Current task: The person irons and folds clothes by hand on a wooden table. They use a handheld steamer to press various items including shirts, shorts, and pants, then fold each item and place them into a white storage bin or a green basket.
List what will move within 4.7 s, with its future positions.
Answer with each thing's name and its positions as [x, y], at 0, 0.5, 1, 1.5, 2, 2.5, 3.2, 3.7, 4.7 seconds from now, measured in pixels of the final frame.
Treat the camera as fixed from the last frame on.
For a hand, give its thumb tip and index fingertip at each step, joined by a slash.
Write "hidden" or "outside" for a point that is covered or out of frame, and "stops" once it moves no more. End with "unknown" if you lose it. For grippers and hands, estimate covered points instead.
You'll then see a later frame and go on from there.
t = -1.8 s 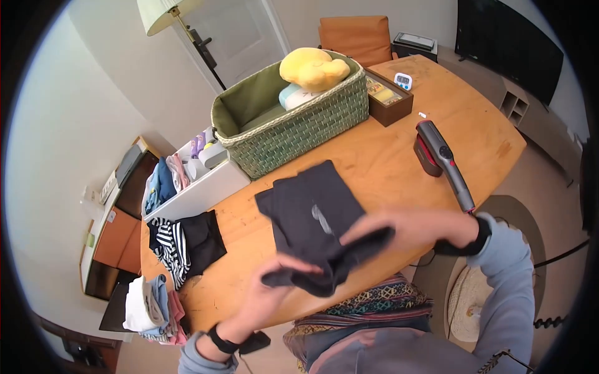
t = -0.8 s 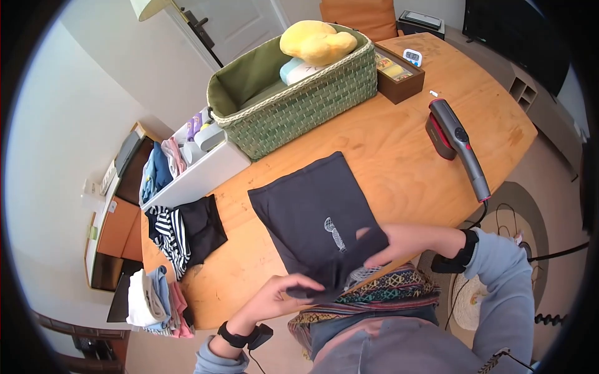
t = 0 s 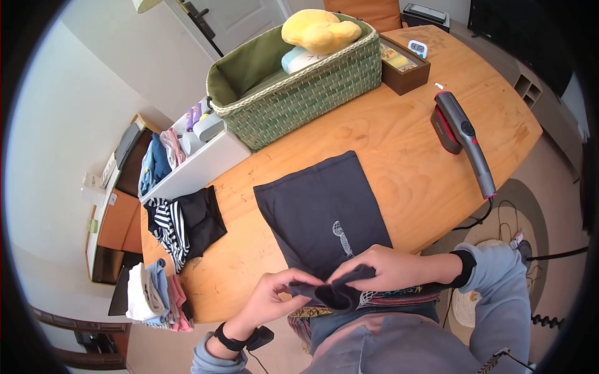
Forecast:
navy shirt with white bear print: [328, 234] [327, 233] [333, 242] [340, 245] [340, 245] [341, 244] [341, 241] [340, 241] [335, 233]
left hand: [307, 298]/[317, 283] [288, 251]/[292, 243] [312, 218]/[303, 225] [321, 233]/[326, 206] [302, 274]/[304, 260] [319, 296]/[347, 266] [329, 284]/[320, 280] [321, 286]/[307, 258] [298, 224]/[288, 209]
right hand: [354, 289]/[328, 273] [356, 280]/[360, 283] [360, 293]/[370, 293] [368, 294]/[378, 296] [376, 290]/[386, 291] [373, 285]/[383, 289] [366, 223]/[359, 223] [362, 220]/[350, 215] [357, 202]/[353, 197]

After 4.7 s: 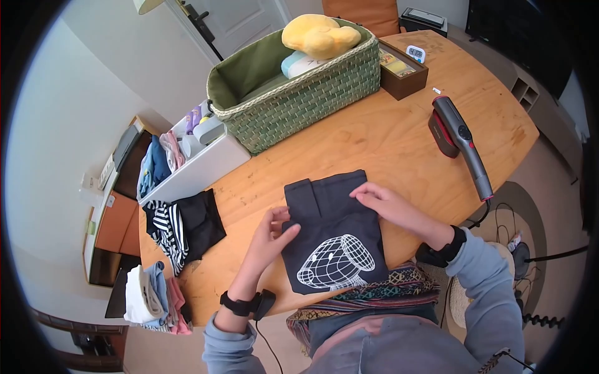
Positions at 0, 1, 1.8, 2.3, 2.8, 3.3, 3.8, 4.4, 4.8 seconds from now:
navy shirt with white bear print: [334, 236] [340, 235] [344, 262] [345, 269] [338, 261] [334, 253] stops
left hand: [297, 227]/[288, 212] [344, 252]/[337, 232] [330, 297]/[346, 302] [343, 264]/[349, 251] [320, 237]/[314, 225] [301, 217]/[289, 214] [310, 217]/[304, 218] [295, 258]/[303, 253] [284, 260]/[289, 256]
right hand: [356, 205]/[352, 200] [317, 190]/[321, 179] [316, 212]/[307, 203] [334, 212]/[333, 234] [359, 238]/[360, 221] [342, 235]/[349, 218] [378, 237]/[387, 223] [385, 230]/[391, 226] [384, 230]/[391, 225]

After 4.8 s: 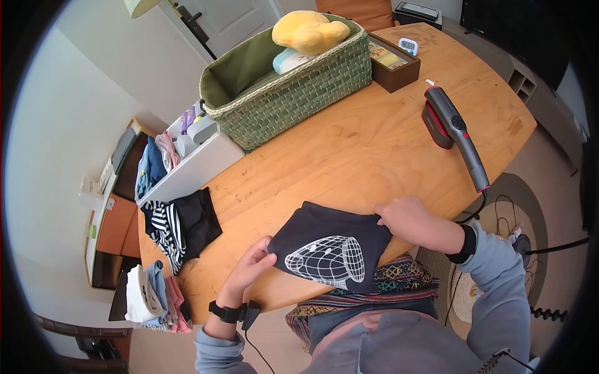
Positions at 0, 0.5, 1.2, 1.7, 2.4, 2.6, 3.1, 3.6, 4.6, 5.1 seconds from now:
navy shirt with white bear print: [330, 248] [331, 245] [331, 244] [314, 252] [120, 291] [135, 291] [141, 281] [139, 282] [142, 289] [145, 292]
left hand: [278, 256]/[283, 251] [287, 227]/[280, 223] [310, 223]/[295, 208] [287, 251]/[275, 220] [94, 281]/[97, 280] [120, 291]/[115, 282] [142, 281]/[134, 272] [128, 291]/[118, 295] [133, 302]/[119, 302] [138, 312]/[142, 318]
right hand: [379, 223]/[386, 218] [379, 223]/[383, 216] [371, 229]/[381, 211] [353, 234]/[353, 217] [346, 232]/[338, 214] [347, 231]/[339, 213] [347, 231]/[340, 215] [347, 232]/[342, 216] [293, 242]/[289, 228] [115, 264]/[124, 246]

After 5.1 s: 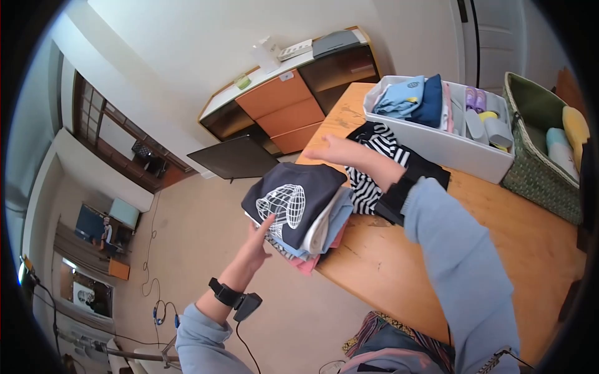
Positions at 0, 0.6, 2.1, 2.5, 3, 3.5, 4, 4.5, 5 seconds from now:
navy shirt with white bear print: [292, 198] [288, 211] [473, 137] hidden [543, 128] stops
stack of folded clothes: [314, 229] [315, 231] [505, 250] hidden [548, 158] stops
striped long-sleeve shirt: [376, 168] [376, 168] [376, 168] [376, 168] [376, 168] [376, 168] [377, 158] [327, 191] [404, 201]
black shorts: [423, 180] [423, 180] [423, 180] [423, 180] [423, 180] [423, 180] [408, 196] [476, 234] [519, 250]
left hand: [273, 217]/[258, 214] [271, 225]/[296, 239] [447, 127]/[459, 137] unknown
right hand: [306, 156]/[323, 141] [290, 190]/[299, 196] [571, 120]/[516, 105] unknown

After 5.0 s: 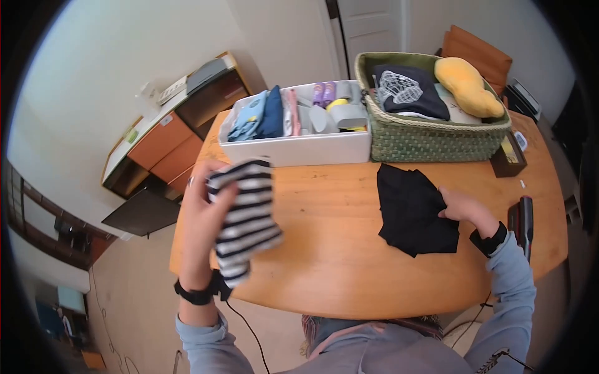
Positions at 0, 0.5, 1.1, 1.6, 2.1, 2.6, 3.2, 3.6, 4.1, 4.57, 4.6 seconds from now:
striped long-sleeve shirt: [243, 217] [387, 251] [433, 251] [409, 240] [424, 233] [406, 228] [407, 232] [417, 240] [417, 240] [413, 236] [414, 236]
black shorts: [415, 210] [461, 209] [349, 196] stops
left hand: [241, 187]/[239, 173] [359, 237]/[363, 216] [426, 210]/[423, 203] [424, 162]/[422, 161] [364, 156]/[358, 149] [341, 175]/[335, 171] [328, 262]/[323, 247] [328, 259]/[321, 260] [353, 299]/[366, 283] [355, 283]/[364, 275] [356, 285]/[364, 277]
right hand: [439, 217]/[442, 196] [487, 207]/[490, 191] [465, 209]/[445, 150] [445, 220]/[439, 224] [468, 175]/[467, 172] [430, 272]/[432, 259] [454, 281]/[455, 277] [474, 276]/[475, 269] [463, 263]/[471, 247] [450, 288]/[451, 273] [452, 288]/[452, 274]

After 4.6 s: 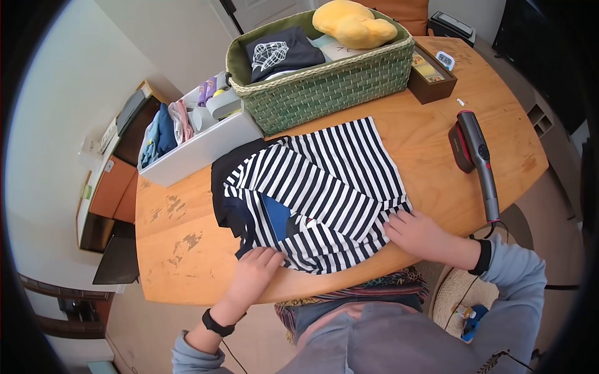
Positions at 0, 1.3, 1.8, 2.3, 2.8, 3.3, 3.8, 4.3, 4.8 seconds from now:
striped long-sleeve shirt: [316, 198] [368, 201] [358, 205] [316, 225] [312, 222] [315, 219] [311, 224] [308, 222] [316, 222]
gray and red handheld steamer: [475, 157] [475, 157] [474, 159] [377, 191] [353, 220] [424, 170] [396, 184] [358, 224] [422, 187]
left hand: [275, 265]/[280, 255] [312, 214]/[301, 208] [294, 222]/[292, 218] [287, 238]/[279, 227] [284, 236]/[273, 227] [282, 237]/[278, 229] [282, 237]/[275, 229] [282, 236]/[275, 229] [283, 234]/[286, 232]
right hand: [398, 241]/[390, 226] [441, 140]/[440, 131] [474, 174]/[475, 175] [386, 240]/[389, 221] [355, 261]/[363, 239] [427, 194]/[432, 195] [402, 223]/[407, 213] [366, 266]/[367, 242] [426, 217]/[432, 213]

